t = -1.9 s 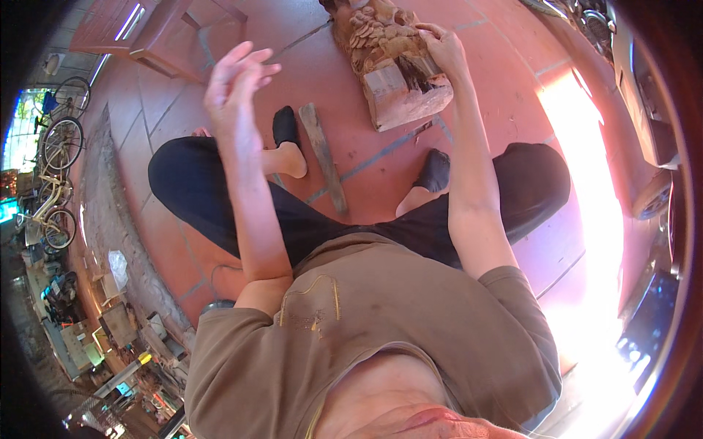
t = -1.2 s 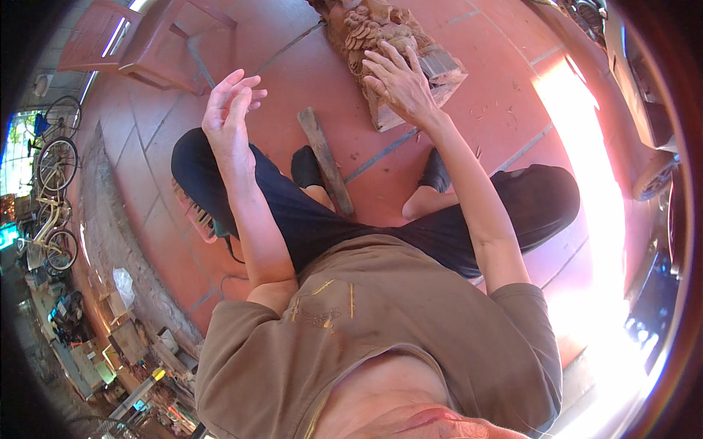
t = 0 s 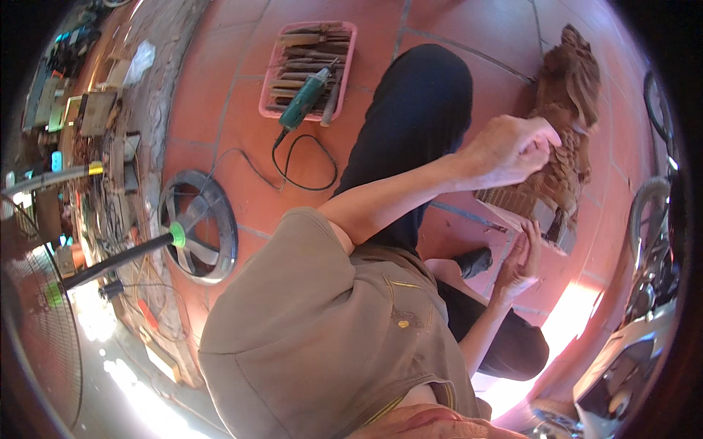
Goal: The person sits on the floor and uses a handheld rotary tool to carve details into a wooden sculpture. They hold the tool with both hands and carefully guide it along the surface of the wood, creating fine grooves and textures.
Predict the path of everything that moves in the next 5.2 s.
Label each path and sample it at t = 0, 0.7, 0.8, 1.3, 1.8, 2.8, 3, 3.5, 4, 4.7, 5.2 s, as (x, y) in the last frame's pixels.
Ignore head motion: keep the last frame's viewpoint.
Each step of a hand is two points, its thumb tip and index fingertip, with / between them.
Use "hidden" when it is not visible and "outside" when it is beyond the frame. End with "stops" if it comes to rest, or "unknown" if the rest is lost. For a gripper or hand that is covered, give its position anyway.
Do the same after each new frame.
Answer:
left hand: (545, 158)/(552, 143) (543, 158)/(549, 145) (539, 152)/(549, 133) (532, 125)/(539, 109) (560, 194)/(566, 188) (542, 201)/(544, 200) (545, 193)/(545, 192) (569, 195)/(567, 195) (583, 160)/(582, 159) (590, 132)/(590, 132) (599, 127)/(600, 127)
right hand: (523, 234)/(531, 222) (434, 262)/(434, 247) (434, 267)/(436, 252) (432, 251)/(437, 236) (444, 241)/(450, 224) (495, 234)/(493, 221) (525, 241)/(521, 231) (539, 227)/(526, 223) (537, 226)/(533, 226) (535, 229)/(530, 226) (538, 233)/(530, 229)

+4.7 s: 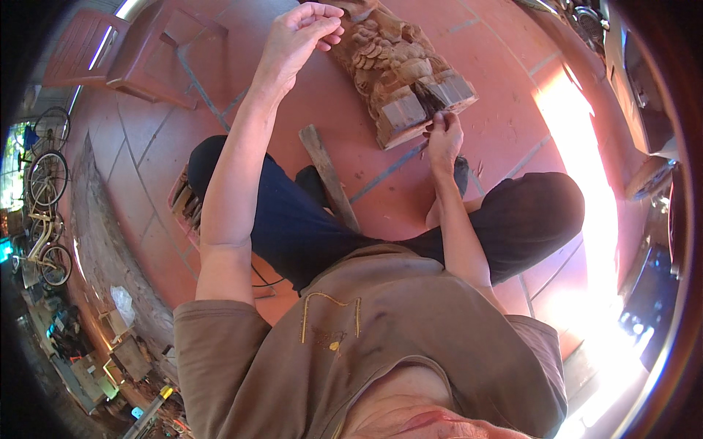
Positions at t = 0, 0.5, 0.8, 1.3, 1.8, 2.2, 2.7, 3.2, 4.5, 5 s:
green handheld rotary tool: (220, 241) (220, 241) (220, 241) (220, 241) (220, 241) (220, 241) (220, 241) (220, 241) (222, 237) (145, 147)
right hand: (439, 112)/(435, 114) (441, 113)/(435, 118) (434, 108)/(433, 112) (446, 112)/(438, 110) (439, 109)/(435, 108) (454, 106)/(435, 110) (440, 129)/(434, 129) (464, 105)/(457, 102) (466, 123)/(461, 118) (369, 74)/(349, 75)

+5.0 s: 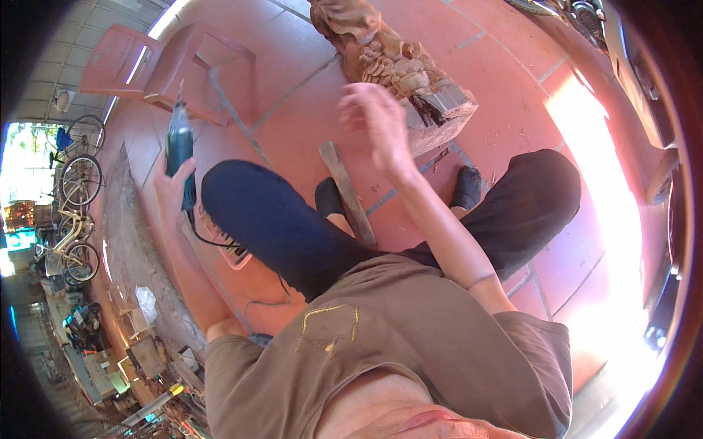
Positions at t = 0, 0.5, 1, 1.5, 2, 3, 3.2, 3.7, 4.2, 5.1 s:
green handheld rotary tool: (180, 148) (317, 38) (338, 13) (345, 13) (351, 12) (349, 14) (347, 15) (342, 17) (343, 17) (354, 14)
left hand: (195, 159)/(183, 147) (282, 93)/(290, 51) (295, 66)/(293, 39) (306, 56)/(304, 32) (312, 50)/(315, 27) (311, 52)/(316, 29) (313, 53)/(316, 31) (309, 55)/(312, 32) (310, 55)/(312, 30) (316, 50)/(323, 24)
right hand: (363, 88)/(349, 90) (298, 59)/(287, 66) (326, 36)/(314, 47) (335, 35)/(321, 44) (339, 32)/(324, 41) (340, 35)/(328, 43) (340, 36)/(328, 43) (338, 38)/(325, 45) (339, 37)/(326, 45) (352, 31)/(338, 37)

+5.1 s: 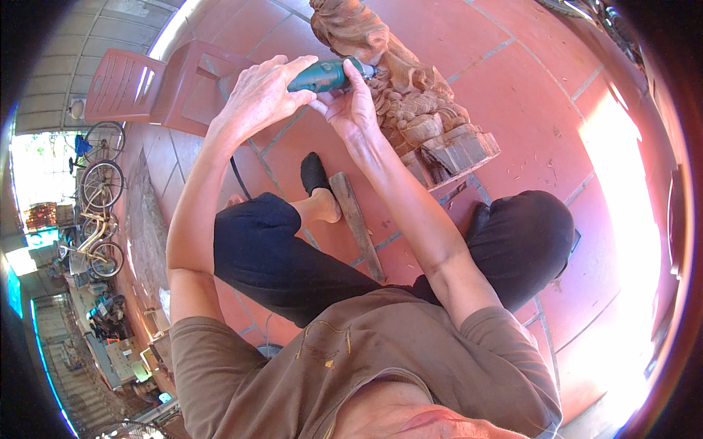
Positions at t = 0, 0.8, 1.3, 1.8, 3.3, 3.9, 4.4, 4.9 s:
green handheld rotary tool: (324, 76) (322, 77) (314, 81) (309, 84) (329, 79) (340, 79) (338, 82) (331, 86)
left hand: (304, 95)/(310, 58) (303, 98)/(311, 59) (299, 100)/(303, 64) (293, 105)/(296, 67) (311, 100)/(317, 60) (324, 98)/(328, 62) (322, 106)/(328, 64) (313, 107)/(319, 67)
right hand: (348, 60)/(334, 66) (346, 62)/(330, 68) (338, 66)/(324, 72) (332, 69)/(318, 76) (353, 64)/(335, 69) (362, 66)/(340, 69) (362, 68)/(340, 71) (355, 71)/(334, 75)

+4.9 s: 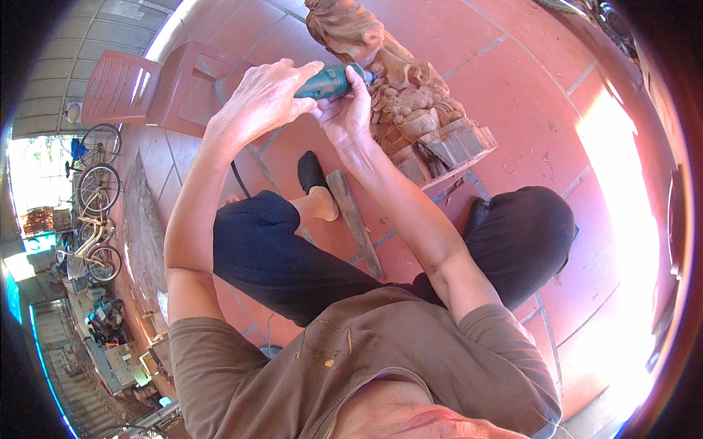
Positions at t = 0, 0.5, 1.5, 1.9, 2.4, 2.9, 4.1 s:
green handheld rotary tool: (327, 82) (323, 85) (310, 91) (312, 91) (313, 88) (324, 85) (317, 97)
left hand: (309, 103)/(315, 63) (306, 103)/(310, 66) (296, 113)/(295, 72) (295, 115)/(299, 72) (299, 111)/(300, 70) (305, 105)/(310, 66) (298, 121)/(302, 81)
right hand: (351, 67)/(330, 72) (346, 69)/(327, 73) (332, 73)/(319, 79) (335, 73)/(318, 78) (338, 71)/(319, 76) (348, 68)/(329, 74) (339, 80)/(322, 85)

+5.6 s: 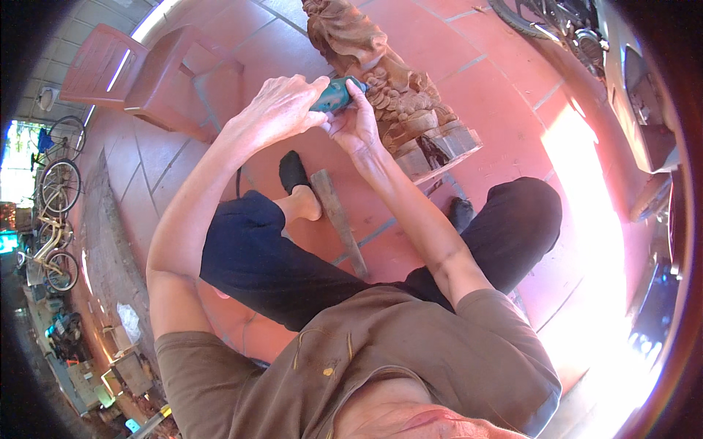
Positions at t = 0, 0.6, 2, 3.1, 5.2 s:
green handheld rotary tool: (334, 95) (338, 97) (326, 95) (329, 99) (343, 83)
left hand: (319, 118)/(318, 84) (317, 119)/(324, 92) (299, 114)/(321, 76) (306, 121)/(326, 78) (321, 92)/(344, 58)
right hand: (349, 81)/(331, 84) (355, 79)/(337, 84) (347, 78)/(328, 83) (349, 81)/(331, 86) (369, 72)/(342, 71)

